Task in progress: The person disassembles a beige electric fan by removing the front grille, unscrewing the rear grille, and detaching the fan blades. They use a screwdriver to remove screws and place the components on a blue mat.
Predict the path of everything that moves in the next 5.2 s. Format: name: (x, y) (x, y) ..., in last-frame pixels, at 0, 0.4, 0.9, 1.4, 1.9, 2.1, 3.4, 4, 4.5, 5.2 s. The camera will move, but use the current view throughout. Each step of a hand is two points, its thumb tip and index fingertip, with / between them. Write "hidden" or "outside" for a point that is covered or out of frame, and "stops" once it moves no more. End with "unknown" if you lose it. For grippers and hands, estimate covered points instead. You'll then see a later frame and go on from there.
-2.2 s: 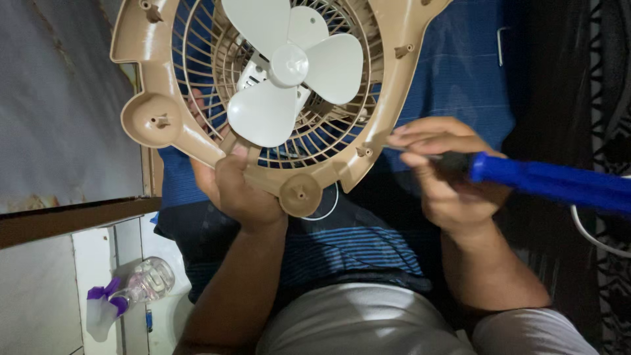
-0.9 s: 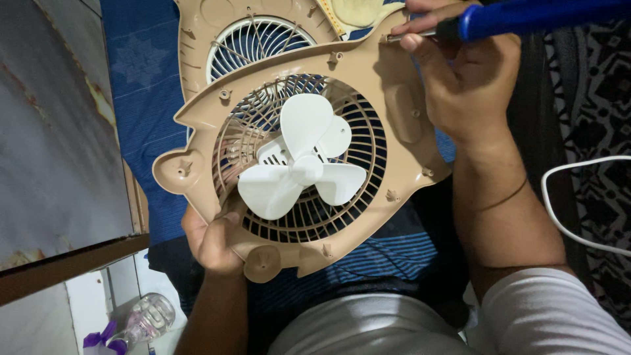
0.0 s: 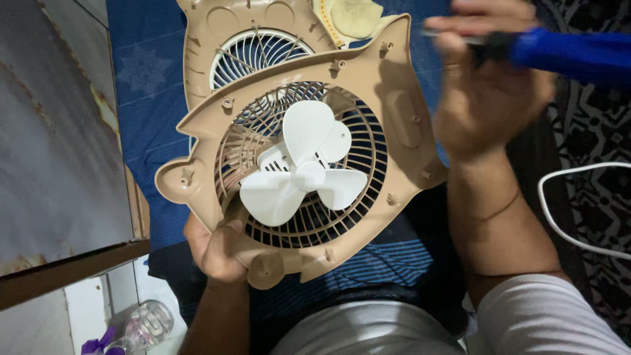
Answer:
beige fan body with white blades: (306, 166) (300, 168) (268, 147) (258, 119) (266, 108) (268, 110) (241, 79) (251, 90) (284, 105) (112, 100)
blue-handled screwdriver: (542, 49) (546, 14) (396, 37) hidden hidden hidden (372, 99) stops
white fan power cord: hidden hidden hidden hidden hidden hidden (291, 234) (274, 244) (293, 263) (291, 253)
left hand: (230, 231)/(229, 175) (222, 229)/(227, 175) (191, 217)/(193, 174) (208, 211)/(191, 173) (199, 208)/(179, 149) (198, 203)/(179, 141) (200, 172)/(159, 115) (156, 203)/(142, 136) (220, 207)/(221, 144) (68, 240)/(75, 156)
right hand: (432, 31)/(448, 27) (476, 11)/(475, 19) (404, 78)/(408, 75) (390, 72)/(397, 64) (442, 40)/(404, 52) (478, 63)/(401, 47) (327, 162)/(329, 102) (343, 156)/(340, 100) (412, 127)/(382, 89) (301, 221)/(301, 215)

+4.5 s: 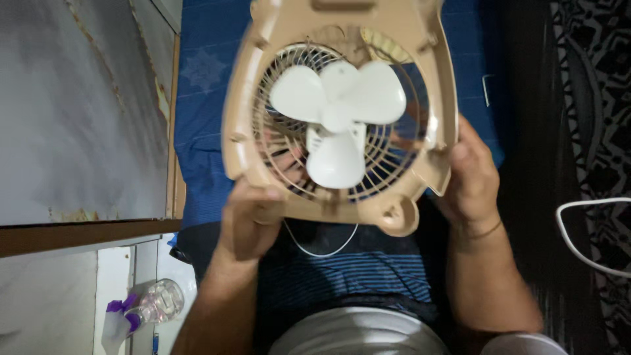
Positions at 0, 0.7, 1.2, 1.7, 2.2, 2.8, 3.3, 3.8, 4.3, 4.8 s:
beige fan body with white blades: (338, 110) (200, 82) (178, 58) (169, 52) (216, 50) (226, 50) (250, 71) (248, 70) (259, 57) (245, 57)
beige front cover with white spiral grille: (332, 102) (332, 102) (332, 102) (327, 81) (412, 35) (416, 26) (398, 27) stops
white fan power cord: (321, 255) (313, 253) (256, 236) (305, 248) (305, 248) (305, 248) (305, 248) (305, 248) (262, 220) (297, 246)
left hand: (265, 191)/(273, 138) (145, 190)/(161, 124) (127, 150)/(144, 101) (102, 145)/(126, 86) (154, 121)/(179, 87) (174, 115)/(190, 86) (196, 124)/(208, 117) (216, 139)/(204, 127) (141, 97)/(126, 87) (286, 214)/(265, 204)
right hand: (455, 146)/(430, 110) (327, 224)/(328, 219) (249, 247)/(258, 227) (317, 142)/(312, 133) (406, 100)/(399, 96) (409, 89)/(406, 89) (361, 116)/(369, 96) (317, 94)/(316, 60) (332, 84)/(325, 46) (319, 76)/(318, 47)

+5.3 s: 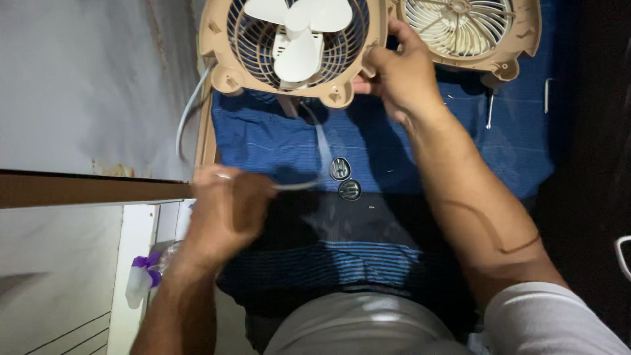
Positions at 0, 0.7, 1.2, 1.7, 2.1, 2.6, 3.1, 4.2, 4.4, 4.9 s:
beige front cover with white spiral grille: (459, 12) (459, 12) (459, 12) (459, 12) (459, 12) (470, 10) (490, 3) (494, 19) (546, 32) (572, 49)
white fan power cord: (281, 186) (282, 190) (257, 124) (292, 180) stops
left hand: (263, 190)/(269, 191) (256, 150)/(243, 131) (252, 128)/(242, 133) (264, 137)/(243, 124) (346, 164)/(338, 155) (382, 139)/(373, 126) (402, 137)/(397, 115) (410, 87)/(446, 38) (421, 94)/(455, 71) (452, 108)/(465, 102)
right hand: (372, 51)/(379, 19) (362, 49)/(359, 15) (364, 45)/(359, 13) (360, 48)/(383, 12) (436, 65)/(463, 36) (524, 58)/(521, 61) (531, 69)/(528, 59) (486, 74)/(485, 58) (485, 73)/(496, 53) (498, 68)/(513, 48)

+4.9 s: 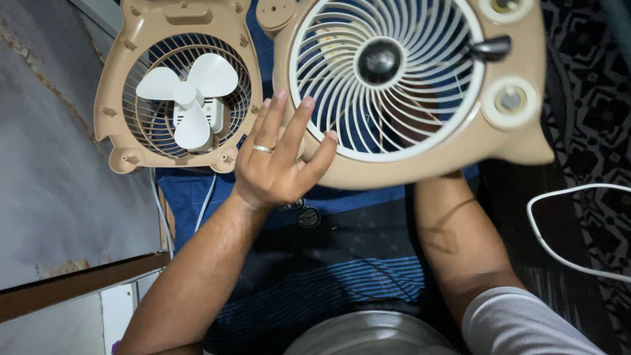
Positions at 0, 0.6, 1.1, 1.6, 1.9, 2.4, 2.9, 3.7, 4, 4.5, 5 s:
beige front cover with white spiral grille: (386, 65) (317, 11) (336, 1) (337, 1) (319, 8) stops
blue-handled screwdriver: (397, 113) (397, 113) (397, 113) (397, 113) (397, 113) (434, 82) (440, 80) stops
pale yellow cloth: (358, 50) (358, 50) (358, 50) (358, 50) (358, 50) (358, 50) (368, 45) (467, 13) (420, 41) (413, 52) (413, 52)
left hand: (325, 132)/(328, 126) (286, 74)/(280, 53) (316, 41)/(313, 21) (362, 145)/(356, 114) (345, 165)/(346, 152) (328, 148)/(328, 138) (327, 145)/(328, 136) (321, 140)/(323, 132) (323, 140)/(324, 132) (319, 139)/(309, 121) (320, 139)/(311, 120)
right hand: (396, 76)/(404, 55) (415, 85)/(397, 62) (443, 14)/(418, 19) (416, 2)/(400, 5) (402, 25)/(408, 21) (430, 82)/(451, 53) (382, 73)/(385, 54) outside (479, 36)/(471, 42) (338, 90)/(336, 78) (364, 82)/(369, 77)

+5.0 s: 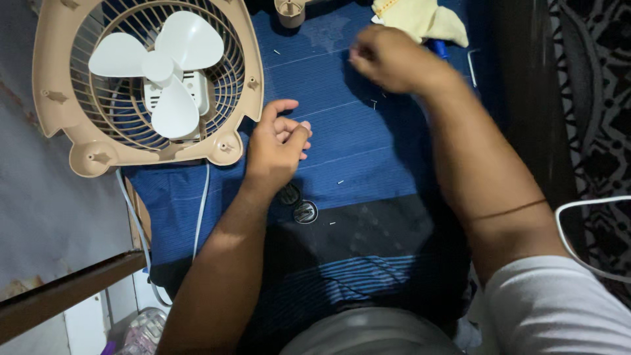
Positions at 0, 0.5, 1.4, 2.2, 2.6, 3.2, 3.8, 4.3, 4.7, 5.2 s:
left hand: (308, 126)/(296, 105) (310, 127)/(304, 111) (293, 126)/(286, 112) (300, 125)/(295, 115) (302, 127)/(296, 116) (303, 127)/(299, 116) stops
right hand: (354, 61)/(359, 55) (382, 93)/(382, 90) (271, 50)/(278, 45) (341, 181)/(344, 179) (357, 163)/(358, 157) (333, 225)/(331, 217) (368, 105)/(373, 99) (388, 90)/(392, 84) (369, 105)/(365, 88) (386, 104)/(382, 101)

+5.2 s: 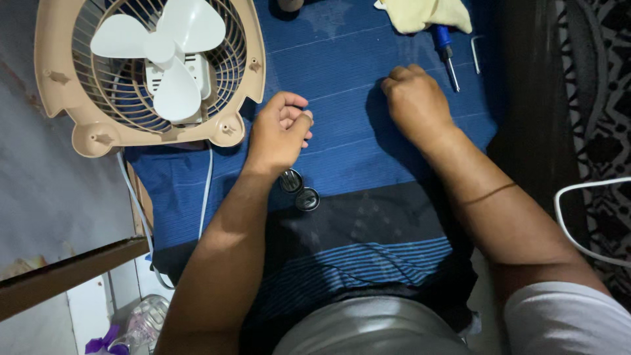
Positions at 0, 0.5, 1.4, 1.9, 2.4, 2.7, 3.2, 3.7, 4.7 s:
beige front cover with white spiral grille: (290, 3) (290, 3) (290, 3) (290, 3) (290, 3) (290, 3) (290, 3) (290, 3) (346, 9)
round black cap: (307, 199) (307, 199) (307, 199) (307, 199) (305, 196) (306, 197) (308, 217) stops
bunch of small silver screws: (387, 83) (386, 80) (319, 189) (312, 190) (315, 184) stops
left hand: (310, 115)/(306, 105) (311, 116)/(307, 106) (300, 153)/(294, 150) (300, 213)/(287, 200) (301, 207)/(288, 193) (306, 209)/(295, 199) (307, 216)/(306, 204) (313, 99)/(295, 75) (312, 103)/(308, 88)
right hand: (392, 92)/(388, 90) (391, 85)/(389, 85) (325, 190)/(317, 185) (315, 190)/(311, 187) (317, 181)/(309, 176) (319, 176)/(311, 170) (313, 176)/(311, 167) outside (388, 97)/(374, 89)

